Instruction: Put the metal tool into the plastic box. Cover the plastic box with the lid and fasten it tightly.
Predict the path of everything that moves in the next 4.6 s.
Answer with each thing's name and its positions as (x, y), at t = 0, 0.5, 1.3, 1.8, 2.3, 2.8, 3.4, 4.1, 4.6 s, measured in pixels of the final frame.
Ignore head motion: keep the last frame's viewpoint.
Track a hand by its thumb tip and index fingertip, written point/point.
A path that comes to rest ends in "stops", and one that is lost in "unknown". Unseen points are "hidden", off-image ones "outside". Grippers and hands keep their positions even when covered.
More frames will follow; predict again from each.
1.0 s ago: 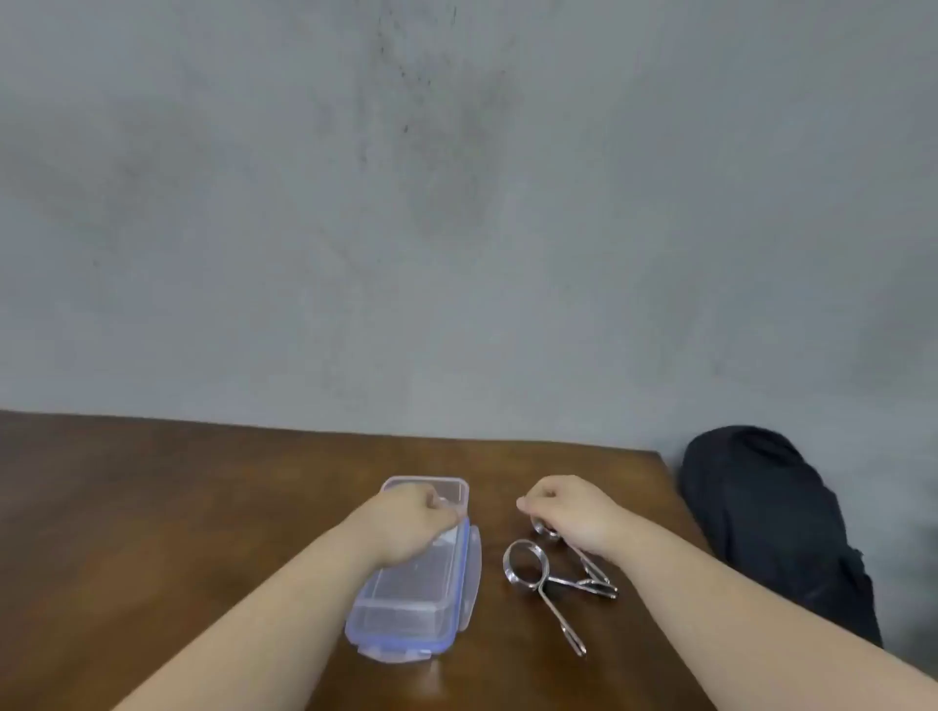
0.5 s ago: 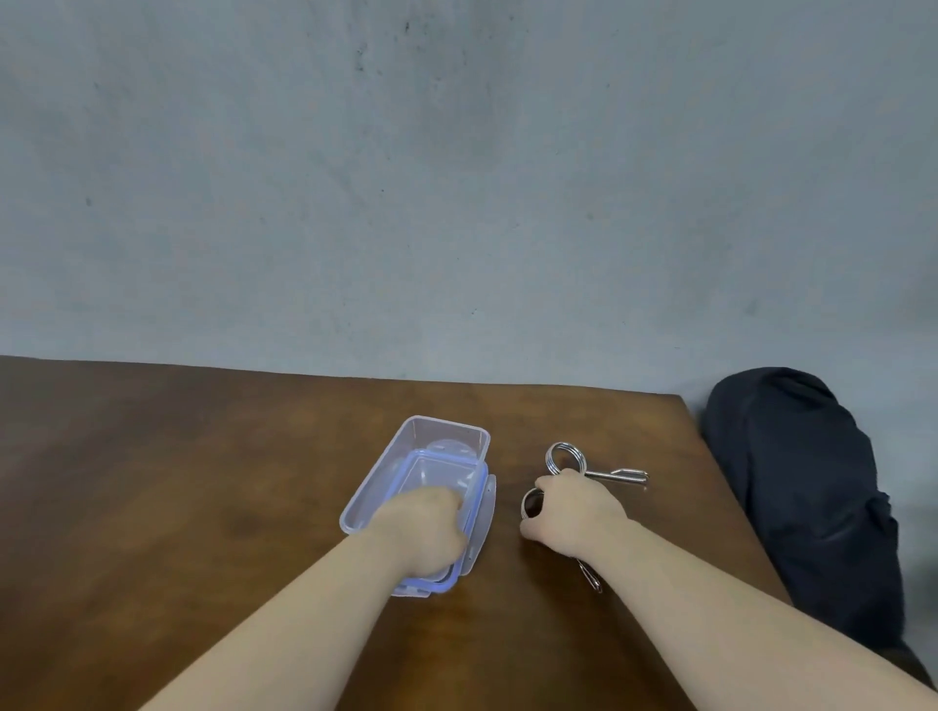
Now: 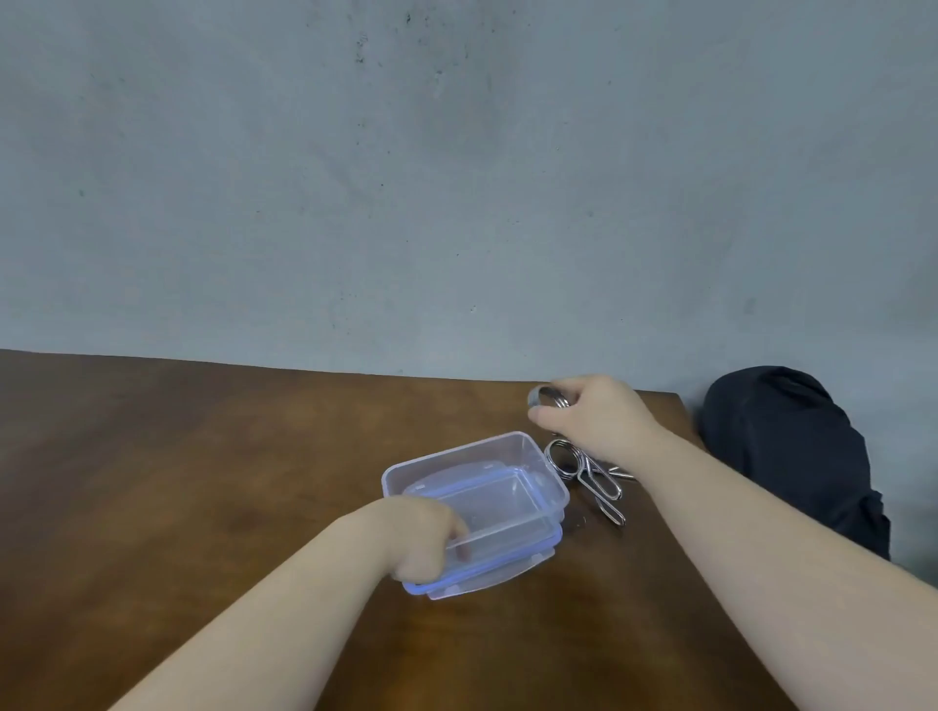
clear plastic box: (475, 501) (465, 515) (489, 505) (490, 505) (487, 513) (487, 511) (502, 485) (535, 474) (528, 474)
clear lid with blue rim: (482, 532) (469, 537) (484, 526) (484, 528) (483, 533) (483, 535) (486, 541) (481, 569) (522, 469)
metal spring clamp: (564, 415) (452, 497) (491, 488) stops
metal spring clamp: (579, 466) (579, 466) (579, 466) (588, 460) (470, 488) (483, 510) (525, 483) stops
left hand: (424, 556)/(466, 555) (377, 482)/(384, 467) (420, 478)/(430, 471) (410, 478)/(425, 467) (410, 472)/(426, 456) (410, 468)/(428, 466) (404, 548)/(421, 490) (416, 500)/(416, 526) (463, 387)/(462, 419)
right hand: (532, 410)/(532, 405) (443, 509)/(435, 486) (578, 438)/(560, 417) (589, 471)/(577, 455) (478, 502)/(436, 478) (489, 501)/(456, 477) (514, 518)/(532, 526) (546, 506)/(570, 519) (615, 390)/(596, 433)

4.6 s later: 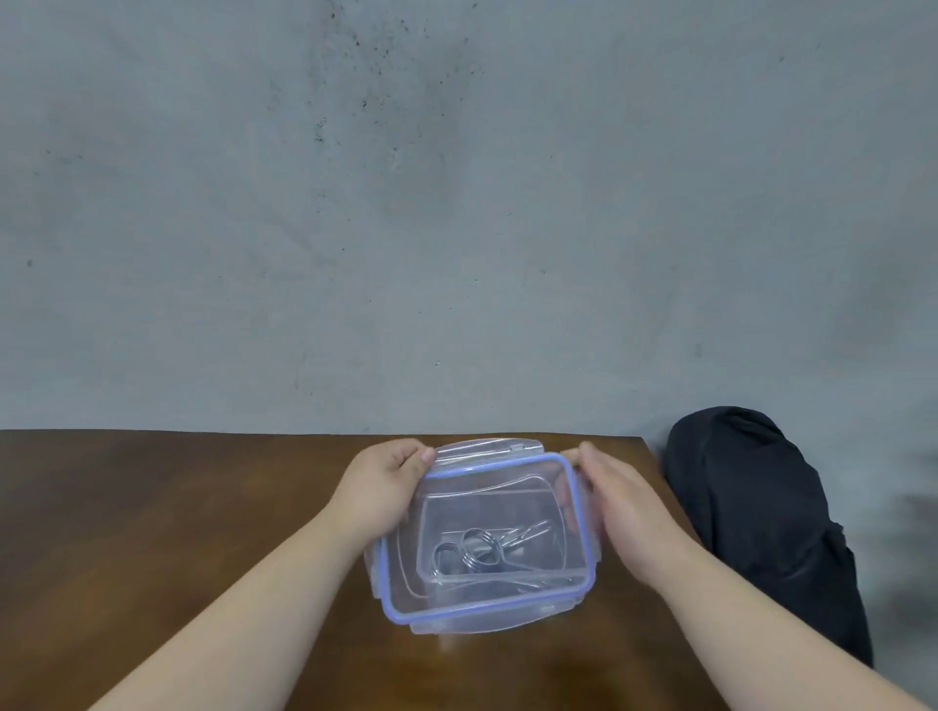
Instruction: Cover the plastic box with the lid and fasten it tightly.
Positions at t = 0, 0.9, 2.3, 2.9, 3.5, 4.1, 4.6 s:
clear plastic box: (494, 540) (505, 559) (503, 565) stops
clear lid with blue rim: (485, 537) (504, 529) (502, 536) stops
left hand: (424, 450)/(424, 485) (417, 513)/(431, 510) (418, 505)/(432, 518) (440, 514)/(446, 488) (481, 563)/(471, 486) (471, 598)/(483, 490) (485, 599)/(474, 489)
right hand: (574, 446)/(559, 491) (558, 478)/(569, 492) (564, 486)/(560, 500) (564, 489)/(538, 483) (534, 501)/(521, 484) (539, 596)/(497, 493) (532, 598)/(505, 491)

